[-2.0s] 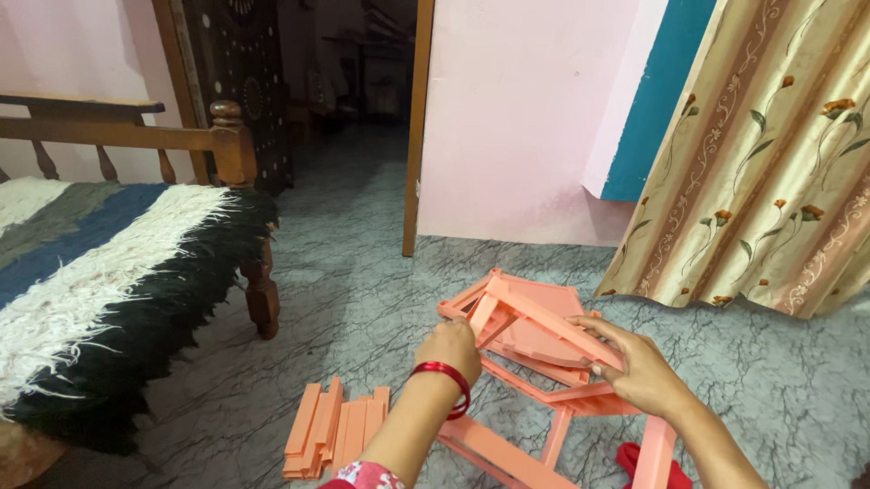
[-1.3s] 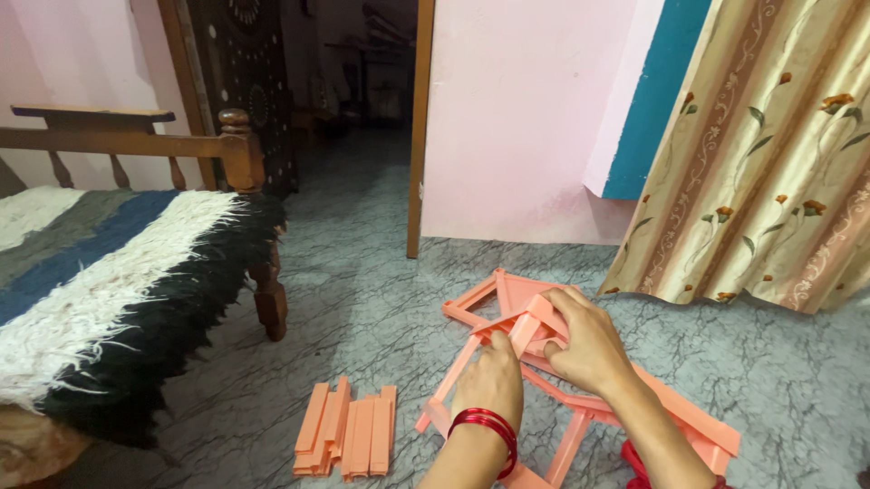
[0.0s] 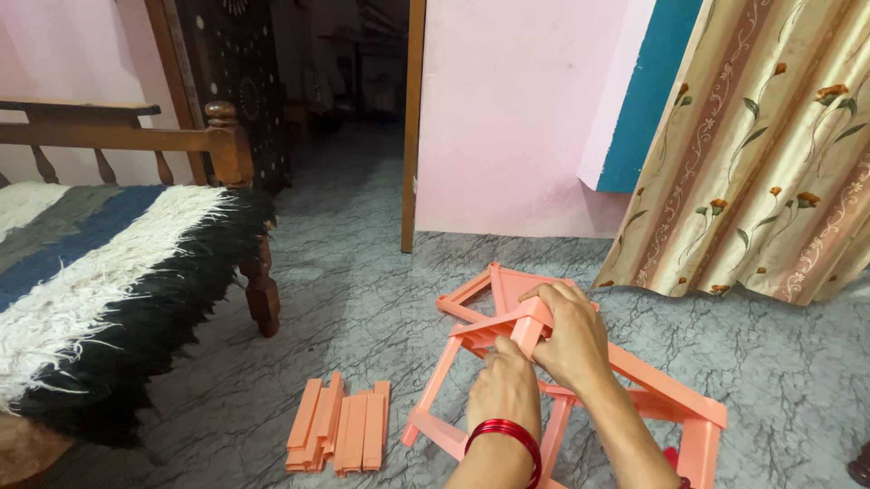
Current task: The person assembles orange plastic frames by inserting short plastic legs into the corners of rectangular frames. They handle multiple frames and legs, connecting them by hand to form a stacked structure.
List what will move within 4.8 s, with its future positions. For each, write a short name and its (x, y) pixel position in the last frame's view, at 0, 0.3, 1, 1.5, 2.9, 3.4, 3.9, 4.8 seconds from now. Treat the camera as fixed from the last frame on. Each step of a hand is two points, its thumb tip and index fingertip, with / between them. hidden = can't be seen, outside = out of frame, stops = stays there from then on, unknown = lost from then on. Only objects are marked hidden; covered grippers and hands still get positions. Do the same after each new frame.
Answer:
orange plastic rack frame assembly: (564, 401) (559, 403) (550, 395) (529, 396) (491, 403) (496, 409) (497, 403) (493, 391)
left hand: (508, 368)/(503, 362) (505, 369)/(501, 364) (570, 359)/(530, 353) (411, 356)/(359, 291) (423, 443)/(404, 413) (423, 430)/(403, 401) (420, 380)/(390, 381) (424, 376)/(399, 376)
right hand: (523, 334)/(525, 303) (514, 332)/(520, 303) (593, 332)/(584, 298) (629, 308)/(628, 284) (598, 402)/(615, 405) (590, 409)/(608, 400) (583, 380)/(592, 397) (570, 376)/(585, 396)

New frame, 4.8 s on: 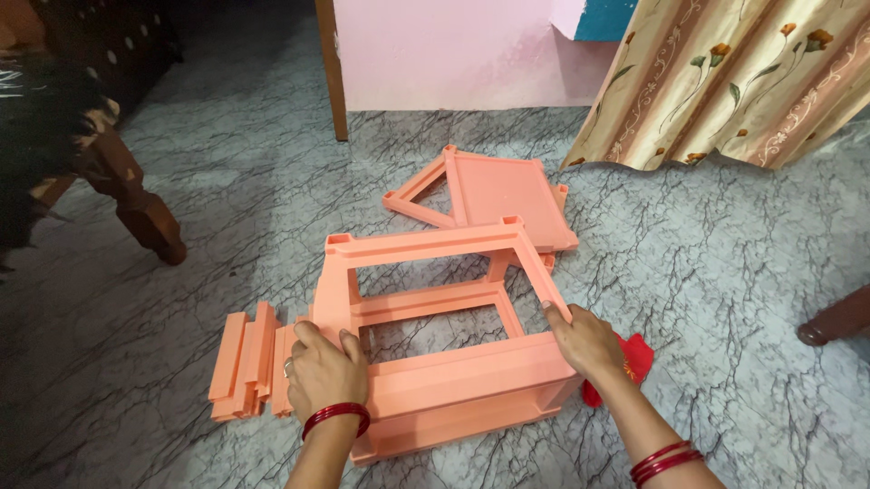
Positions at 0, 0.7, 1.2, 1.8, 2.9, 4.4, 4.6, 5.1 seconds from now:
orange plastic rack frame assembly: (446, 337) (451, 344) (452, 338) (471, 326) (466, 326) (466, 357) stops
short orange plastic leg: (260, 346) (260, 346) (260, 346) (260, 346) (259, 350) (418, 303) (433, 312) (441, 332)
left hand: (346, 333)/(311, 337) (345, 344)/(300, 349) (338, 353)/(356, 346) (505, 394)/(521, 396) (255, 382)/(226, 371) (370, 410)/(345, 360) (372, 413)/(349, 352) (407, 413)/(386, 365)
right hand: (547, 305)/(562, 324) (550, 308)/(563, 328) (616, 311)/(602, 311) (595, 323)/(595, 308) (433, 363)/(441, 370) (420, 346)/(427, 322) (444, 340)/(449, 323) (433, 337)/(442, 329)

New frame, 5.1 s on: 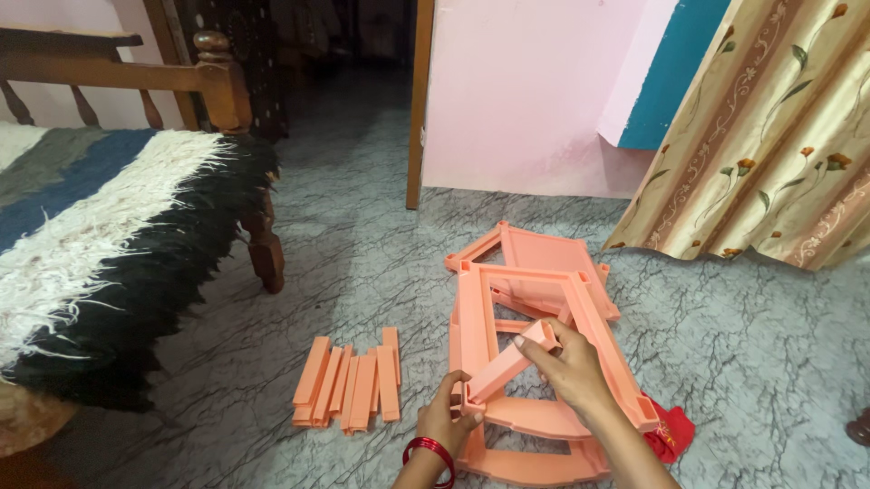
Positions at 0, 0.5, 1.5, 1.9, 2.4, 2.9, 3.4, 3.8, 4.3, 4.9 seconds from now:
short orange plastic leg: (508, 363) (491, 358) (481, 366) (481, 369) (480, 372) (480, 373) (479, 375) (479, 372) (482, 377) (476, 373)
short orange plastic leg: (311, 369) (311, 369) (311, 369) (311, 369) (311, 369) (311, 369) (311, 369) (311, 369) (323, 368) (334, 325)
left hand: (481, 419)/(467, 379) (487, 410)/(469, 377) (490, 410)/(469, 381) (490, 411)/(470, 382) (490, 413)/(469, 385) (491, 414)/(472, 386) (485, 414)/(467, 380) (344, 405)/(330, 382) (320, 396)/(299, 368) (333, 351)/(319, 349)
right hand: (519, 343)/(524, 342) (479, 348)/(498, 334) (460, 307)/(466, 328) (454, 310)/(457, 328) (456, 314)/(455, 330) (461, 317)/(454, 328) (455, 319)/(453, 325) (452, 317)/(455, 321) (458, 319)/(458, 323) (449, 315)/(448, 320)

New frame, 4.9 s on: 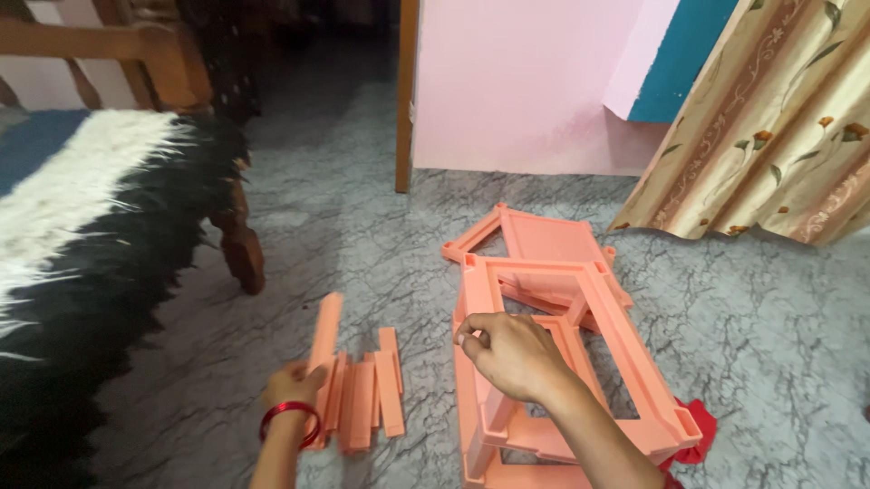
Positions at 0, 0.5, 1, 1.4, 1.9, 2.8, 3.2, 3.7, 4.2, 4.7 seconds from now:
orange plastic rack frame assembly: (568, 369) (568, 369) (568, 369) (571, 392) (573, 387) (558, 352) (563, 359) stops
short orange plastic leg: (495, 401) (504, 403) (504, 403) (559, 433) (587, 452) stops
short orange plastic leg: (324, 340) (540, 319) (834, 377) (805, 374) (670, 345) (512, 245) (476, 242) (465, 245) (463, 242) (464, 253)
left hand: (324, 369)/(308, 366) (452, 346)/(439, 311) (552, 389)/(517, 314) (582, 469)/(559, 422) (523, 409)/(525, 381) (522, 350)/(507, 328) (527, 352)/(511, 328) (532, 350)/(515, 323) (529, 352)/(514, 323) (492, 374)/(478, 339)
right hand: (464, 340)/(462, 343) (473, 316)/(467, 308) (623, 285)/(595, 270) (647, 314)/(639, 281) (584, 327)/(591, 290) (507, 272)/(515, 253) (472, 274)/(476, 258) (472, 284)/(474, 263) stops

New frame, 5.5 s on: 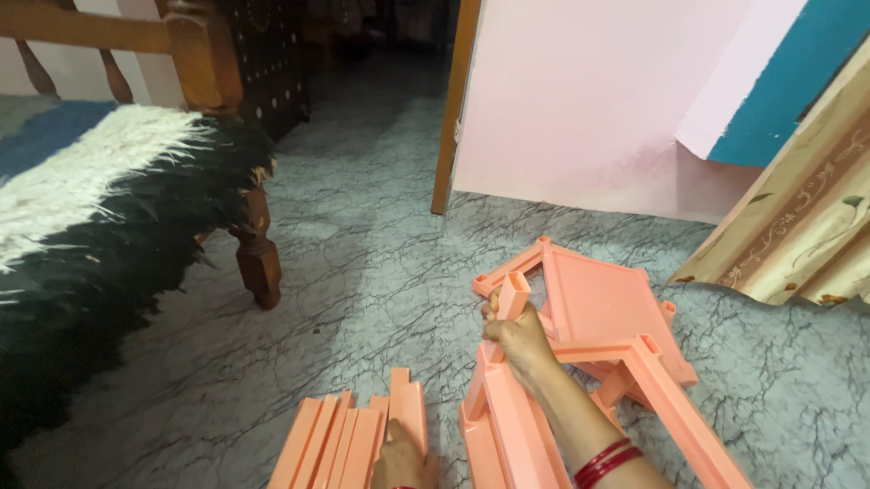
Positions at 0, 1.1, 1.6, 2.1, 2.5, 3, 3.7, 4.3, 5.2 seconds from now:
orange plastic rack frame assembly: (595, 424) (595, 424) (583, 445) (511, 445) (529, 464) (512, 447) (529, 468) stops
short orange plastic leg: outside outside outside (395, 456) (411, 452) stops
short orange plastic leg: (507, 312) (502, 268) stops
short orange plastic leg: (411, 418) (745, 418) outside outside outside outside outside outside outside
left hand: (430, 456)/(394, 429) outside outside (416, 442)/(374, 408) outside/(547, 482) outside outside outside outside
right hand: (487, 333)/(495, 311) (826, 365)/(799, 326) outside outside outside outside (702, 483)/(738, 482) outside outside

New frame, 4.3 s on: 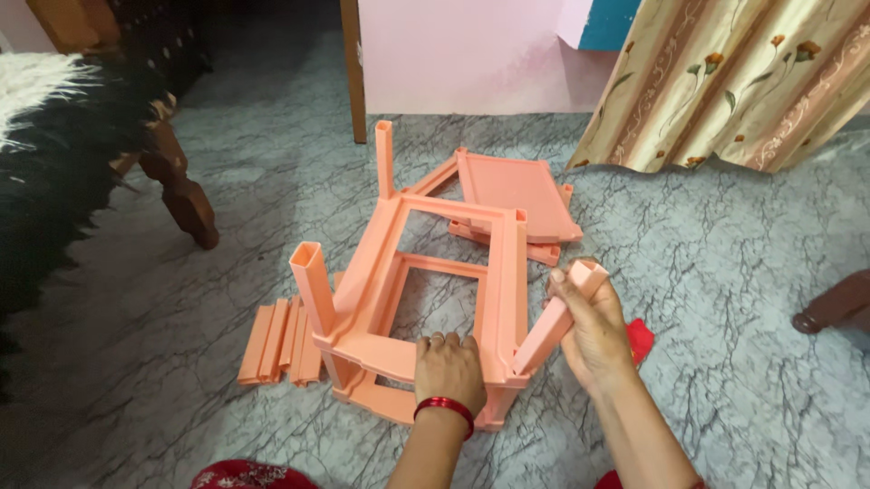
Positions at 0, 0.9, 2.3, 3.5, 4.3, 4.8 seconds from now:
short orange plastic leg: (556, 319) (556, 329) (541, 333) (533, 335) stops
right hand: (559, 275)/(567, 276) (538, 311)/(563, 311) (522, 292)/(541, 313) (541, 281)/(535, 309) stops

